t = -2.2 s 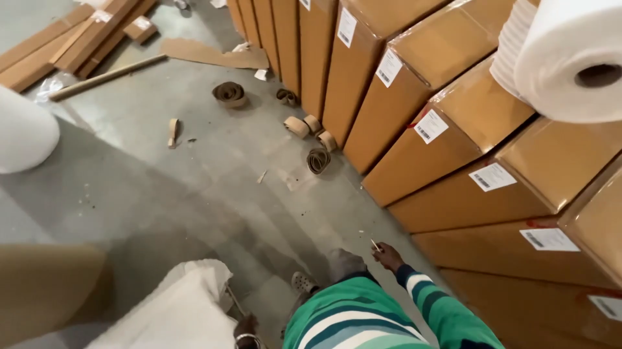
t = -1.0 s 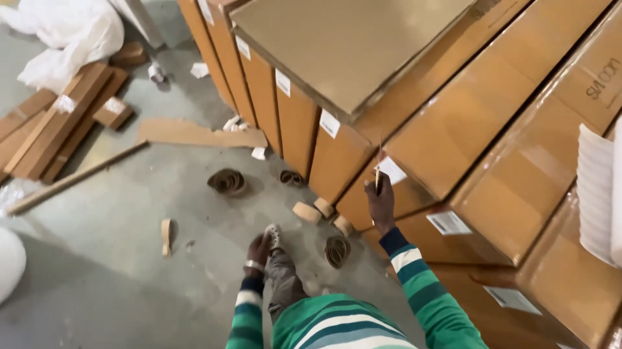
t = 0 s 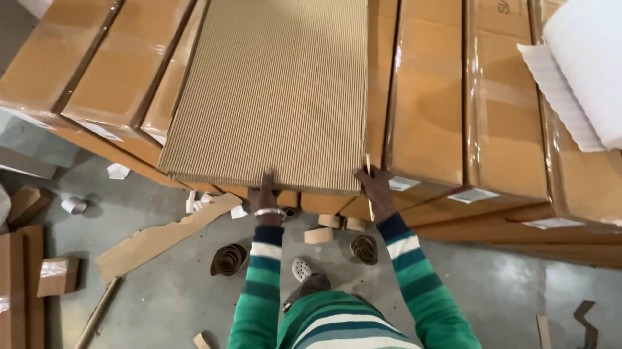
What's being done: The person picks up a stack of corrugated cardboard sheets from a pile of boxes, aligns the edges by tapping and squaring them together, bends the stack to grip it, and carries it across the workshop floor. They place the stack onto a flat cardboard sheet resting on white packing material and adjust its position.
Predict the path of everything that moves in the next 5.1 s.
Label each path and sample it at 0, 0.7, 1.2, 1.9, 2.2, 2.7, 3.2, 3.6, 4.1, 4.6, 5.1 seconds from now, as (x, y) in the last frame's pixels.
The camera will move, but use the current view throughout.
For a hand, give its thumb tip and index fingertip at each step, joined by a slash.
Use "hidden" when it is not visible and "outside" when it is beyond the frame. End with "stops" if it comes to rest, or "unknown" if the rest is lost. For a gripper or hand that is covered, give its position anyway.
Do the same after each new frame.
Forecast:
stack of corrugated cardboard sheets: (274, 87) (308, 116) (345, 131) (361, 135) (430, 141) outside outside hidden hidden hidden hidden
knife with pale handle: (368, 170) (407, 221) (437, 142) (462, 126) (575, 168) outside hidden hidden hidden outside outside
left hand: (268, 175)/(254, 173) (301, 260)/(310, 270) (258, 130)/(230, 118) (271, 142)/(273, 146) (327, 131)/(325, 131) (550, 255)/(551, 242) outside outside outside outside outside
right hand: (358, 172)/(358, 176) (401, 227)/(393, 217) (424, 159)/(432, 161) (430, 161)/(432, 158) (499, 197)/(508, 183) outside outside outside unknown

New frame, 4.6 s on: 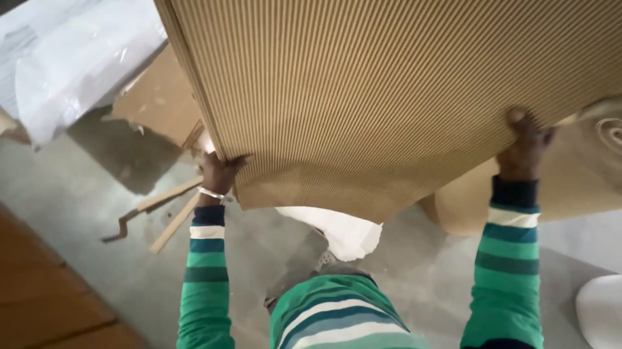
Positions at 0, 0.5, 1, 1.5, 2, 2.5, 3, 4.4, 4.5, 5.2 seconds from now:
stack of corrugated cardboard sheets: (360, 92) (373, 70) (347, 95) (338, 93) (356, 65) (449, 87) (447, 75) (373, 56) (344, 62) (345, 26)
knife with pale handle: (569, 119) (519, 185) (429, 183) (451, 194) (454, 176) (480, 229) outside outside stops
left hand: (244, 151)/(238, 144) (267, 136)/(259, 131) (264, 126)/(262, 111) (244, 154)/(244, 131) (492, 63)/outside (453, 52)/outside (465, 18)/outside (470, 33)/(456, 19) (470, 33)/(472, 16) (505, 6)/(483, 10)
right hand: (518, 110)/(529, 106) (454, 175)/(471, 165) (405, 184)/(419, 179) (405, 186)/(417, 184) (410, 182)/(424, 176) (411, 243)/(406, 238) (619, 207)/outside (294, 150)/(295, 134) (348, 136)/(341, 124) (419, 89)/(434, 90)

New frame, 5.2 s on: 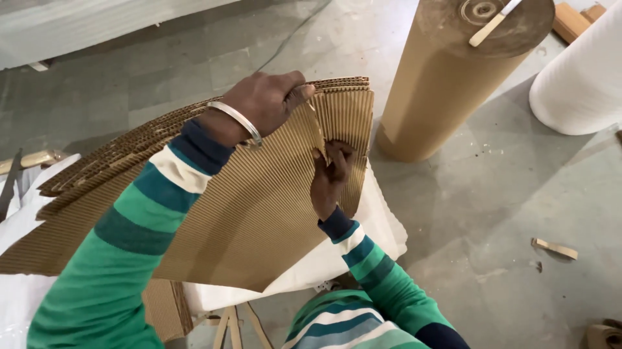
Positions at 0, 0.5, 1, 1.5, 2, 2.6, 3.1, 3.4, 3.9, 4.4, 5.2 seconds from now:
stack of corrugated cardboard sheets: (228, 189) (228, 187) (227, 187) (231, 184) (228, 185) (228, 186) (228, 178) (229, 175) (224, 172) (224, 177) (230, 182)
left hand: (314, 90)/(299, 92) (305, 111)/(297, 83) (310, 101)/(305, 67) (308, 88)/(315, 78) (309, 85)/(317, 73) (309, 88)/(312, 78) (296, 92)/(295, 87) (291, 93)/(291, 88) (289, 92)/(290, 85) (287, 92)/(288, 86) (292, 103)/(295, 96)
right hand: (315, 154)/(325, 147) (322, 146)/(336, 139) (316, 140)/(331, 134) (318, 140)/(330, 134) (315, 138)/(331, 132) (325, 143)/(334, 135) (353, 139)/(366, 134) (355, 138)/(365, 132) (351, 134)/(360, 126) (347, 141)/(360, 135) (348, 155)/(355, 148)

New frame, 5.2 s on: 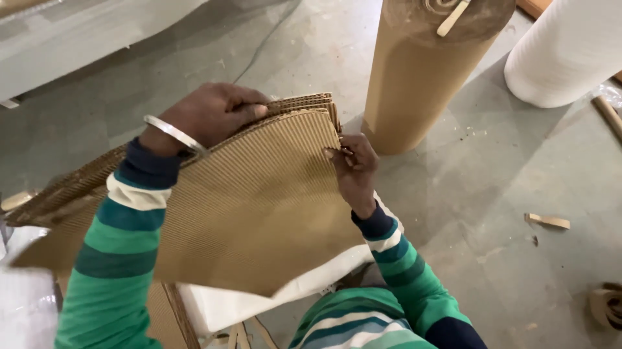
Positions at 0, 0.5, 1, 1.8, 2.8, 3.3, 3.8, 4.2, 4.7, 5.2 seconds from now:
stack of corrugated cardboard sheets: (214, 199) (209, 207) (209, 203) (205, 208) (207, 206) stops
right hand: (330, 155)/(336, 147) (329, 153)/(337, 149) (332, 145)/(340, 140) (330, 143)/(341, 137) (328, 148)/(335, 135) (327, 150)/(336, 135) (325, 146)/(336, 129) (323, 145)/(333, 127) (324, 146)/(342, 122) (327, 140)/(346, 116)

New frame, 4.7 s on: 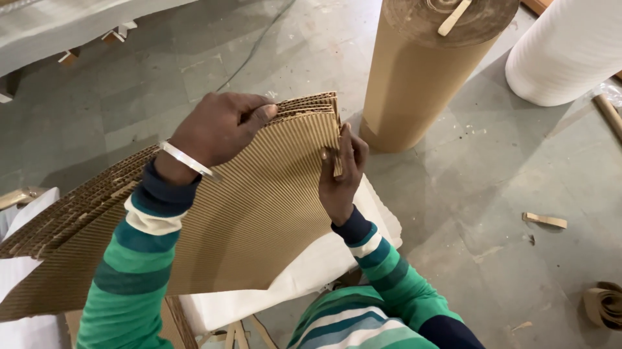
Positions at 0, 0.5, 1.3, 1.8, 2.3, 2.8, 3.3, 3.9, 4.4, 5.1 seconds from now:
left hand: (276, 111)/(271, 106) (272, 111)/(268, 107) (270, 111)/(269, 110) (265, 105)/(258, 116) (276, 103)/(255, 120) (284, 110)/(264, 127) (288, 109)/(266, 131) (287, 110)/(260, 135) (288, 110)/(267, 131) (285, 111)/(266, 133)
right hand: (326, 149)/(345, 126) (330, 144)/(349, 119) (327, 144)/(345, 118) (324, 153)/(336, 142) (320, 162)/(327, 148) (329, 151)/(331, 135) (324, 151)/(331, 135) (323, 156)/(332, 135) (324, 157)/(332, 136) (320, 159)/(331, 141)

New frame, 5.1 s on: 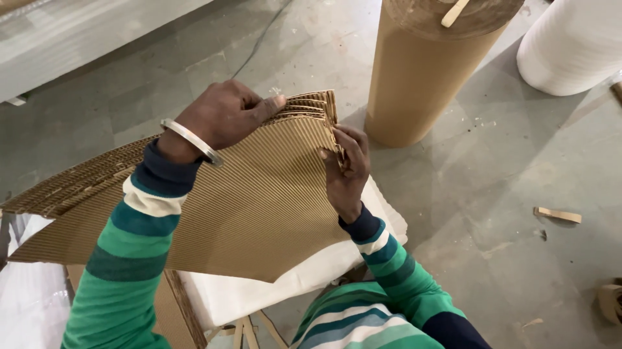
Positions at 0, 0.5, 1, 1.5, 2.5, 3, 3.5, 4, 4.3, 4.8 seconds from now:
stack of corrugated cardboard sheets: (209, 192) (209, 191) (213, 192) (218, 196) (214, 197) (214, 197) (213, 198) (215, 204) (211, 210) (219, 223)
left hand: (283, 100)/(266, 123) (282, 104)/(261, 129) (280, 104)/(252, 134) (278, 101)/(244, 136) (277, 107)/(251, 139) (279, 109)/(253, 140) (273, 110)/(252, 137) (276, 157)/(265, 148) (279, 161)/(272, 145) (178, 219)/(144, 197)
right hand: (321, 148)/(332, 130) (323, 147)/(332, 128) (324, 146)/(335, 128) (323, 158)/(332, 139) (320, 154)/(330, 134) (322, 154)/(338, 130) (322, 156)/(329, 134) (326, 149)/(337, 116) (310, 165)/(313, 127) (330, 152)/(329, 140)

